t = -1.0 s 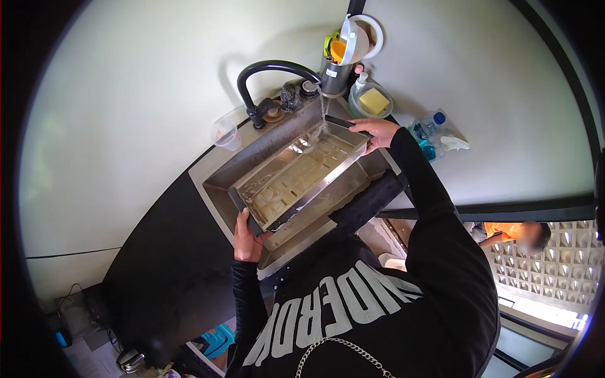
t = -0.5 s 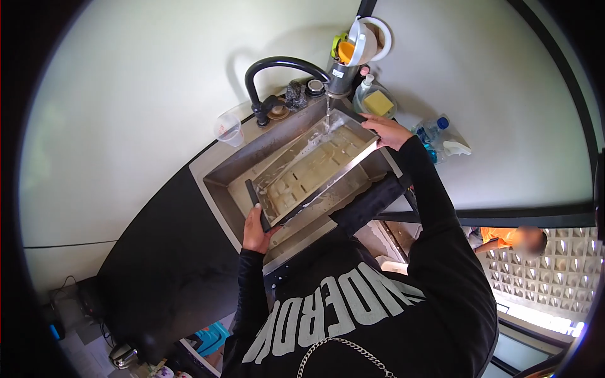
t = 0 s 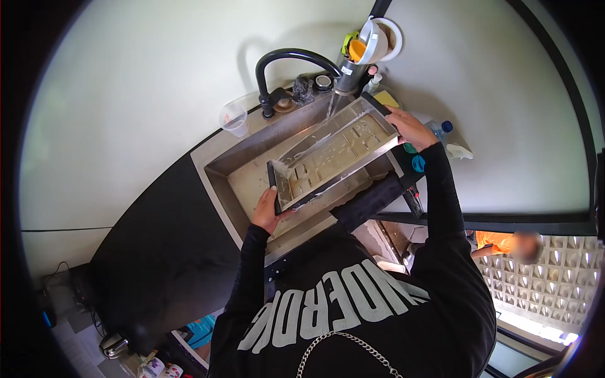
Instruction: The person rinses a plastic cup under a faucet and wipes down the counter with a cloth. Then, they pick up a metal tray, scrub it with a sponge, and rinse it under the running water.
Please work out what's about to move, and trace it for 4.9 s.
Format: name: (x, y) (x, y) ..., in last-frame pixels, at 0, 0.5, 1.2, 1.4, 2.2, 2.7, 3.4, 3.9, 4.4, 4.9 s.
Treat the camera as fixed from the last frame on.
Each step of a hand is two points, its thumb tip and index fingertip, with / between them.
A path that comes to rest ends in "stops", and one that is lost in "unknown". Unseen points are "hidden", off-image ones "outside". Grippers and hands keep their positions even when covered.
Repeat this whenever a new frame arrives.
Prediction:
slotted metal tray with black handles: (333, 154) (338, 139) (325, 141) (331, 137) (362, 136) (369, 138) (372, 135) (377, 144) (375, 152) (363, 163)
left hand: (273, 188)/(283, 189) (275, 171)/(281, 168) (264, 174)/(266, 168) (270, 170)/(273, 165) (298, 162)/(298, 158) (302, 153)/(305, 149) (325, 138)/(319, 130) (331, 120)/(328, 118) (311, 129)/(310, 133) (300, 148)/(293, 152)
right hand: (388, 114)/(383, 108) (399, 117)/(395, 98) (387, 122)/(384, 105) (393, 122)/(390, 103) (419, 129)/(420, 109) (424, 138)/(434, 118) (402, 185)/(431, 137) (397, 198)/(424, 162) (393, 203)/(422, 176) (402, 192)/(423, 171)

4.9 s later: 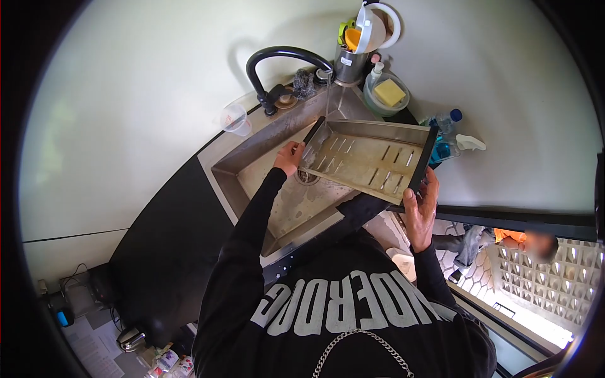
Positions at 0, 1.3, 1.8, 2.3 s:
slotted metal tray with black handles: (366, 159) (323, 138) (300, 143) (286, 147)
left hand: (303, 144)/(298, 149) (259, 143)/(251, 135) (259, 187)/(249, 180) (252, 193)/(240, 187)
right hand: (403, 191)/(427, 167) (385, 162)/(394, 150) (363, 126)/(367, 112) (347, 130)/(352, 118)

